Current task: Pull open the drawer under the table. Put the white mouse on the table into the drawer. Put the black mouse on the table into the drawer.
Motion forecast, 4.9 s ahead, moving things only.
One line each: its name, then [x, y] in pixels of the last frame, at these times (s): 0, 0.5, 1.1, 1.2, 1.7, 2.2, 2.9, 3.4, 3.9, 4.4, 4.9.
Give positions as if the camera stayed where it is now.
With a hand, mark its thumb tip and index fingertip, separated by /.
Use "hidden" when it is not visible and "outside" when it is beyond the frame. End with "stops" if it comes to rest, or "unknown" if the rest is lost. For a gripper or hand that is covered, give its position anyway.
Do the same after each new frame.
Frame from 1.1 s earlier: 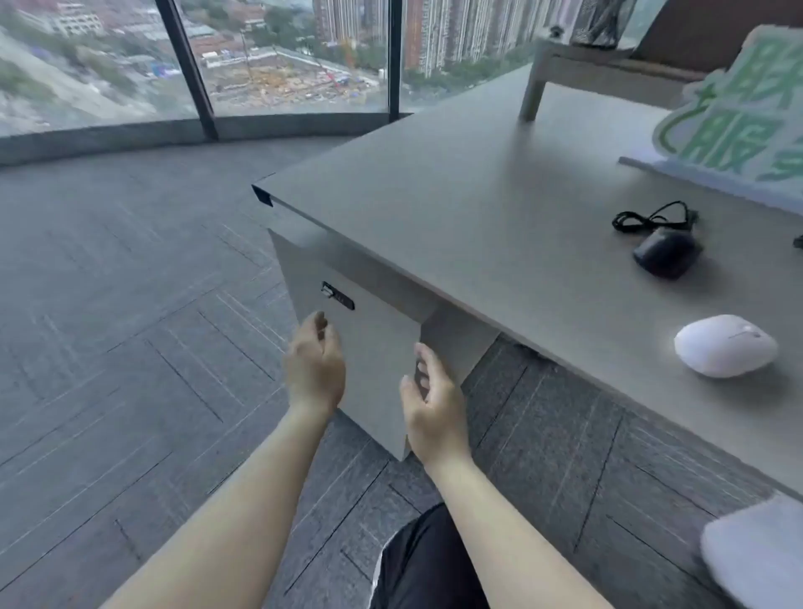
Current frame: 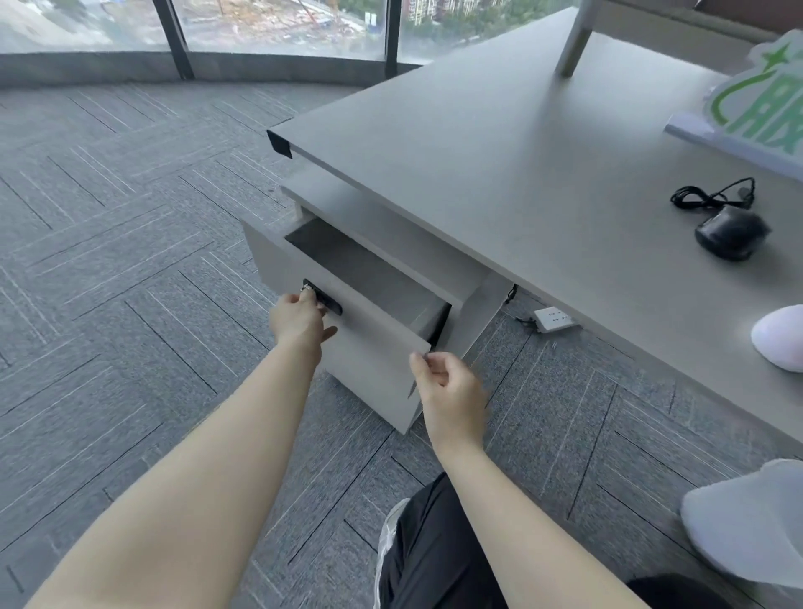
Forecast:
grey drawer: [351, 291] [314, 330] [289, 342] [302, 330] stops
white mouse: [780, 338] [780, 338] [780, 338] [780, 338] [780, 338] outside [265, 340] [301, 329] [308, 335] [316, 341] [316, 341]
white mouse: hidden hidden hidden hidden outside outside [355, 317] [349, 313] [360, 318] [372, 323] [372, 323]
black wired mouse: [731, 234] [731, 234] [731, 234] [731, 234] [731, 234] [731, 234] [731, 234] [731, 234] [731, 234] [731, 234] [748, 233]
left hand: [309, 294]/[318, 300] [193, 385]/[205, 384] [100, 453]/[122, 454] [73, 448]/[88, 443] [773, 327]/[759, 301] outside [289, 351]/[266, 337] [325, 331]/[272, 320] [339, 236]/[329, 228] outside/[759, 208] [770, 250]/[725, 211]
right hand: [416, 354]/[417, 363] [296, 497]/[317, 502] [208, 608]/[251, 591] [253, 547]/[279, 557] outside outside [346, 328]/[360, 303] [353, 321]/[362, 293] [406, 253]/[408, 262] outside outside

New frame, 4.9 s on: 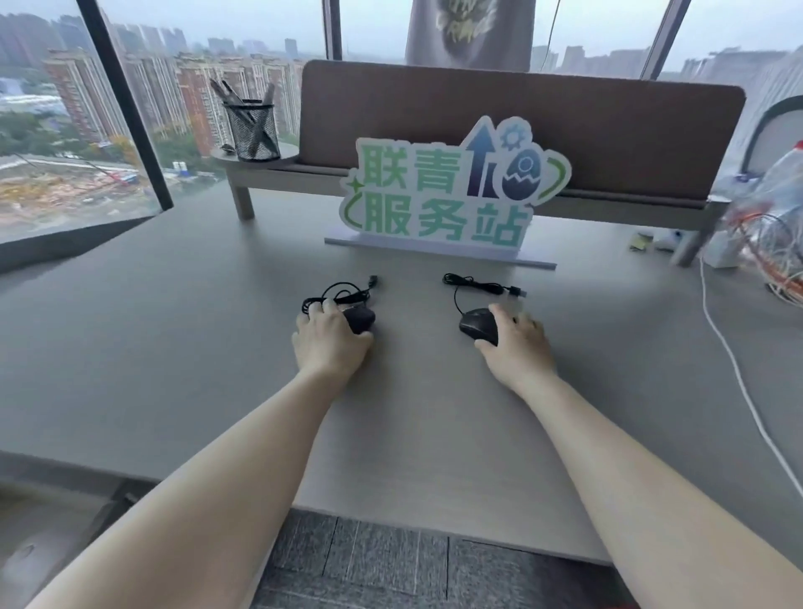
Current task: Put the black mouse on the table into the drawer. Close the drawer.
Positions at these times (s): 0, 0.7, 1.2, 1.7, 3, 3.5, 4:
grey drawer: [44, 540] [44, 540] [44, 540] [44, 540] outside outside [65, 503]
black wired mouse: [354, 320] outside outside outside outside stops
black wired mouse: [483, 325] [88, 325] outside outside outside stops
left hand: [364, 331]/[331, 311] outside outside outside outside outside outside
right hand: [479, 338]/[494, 307] outside outside outside outside outside outside/[100, 548]

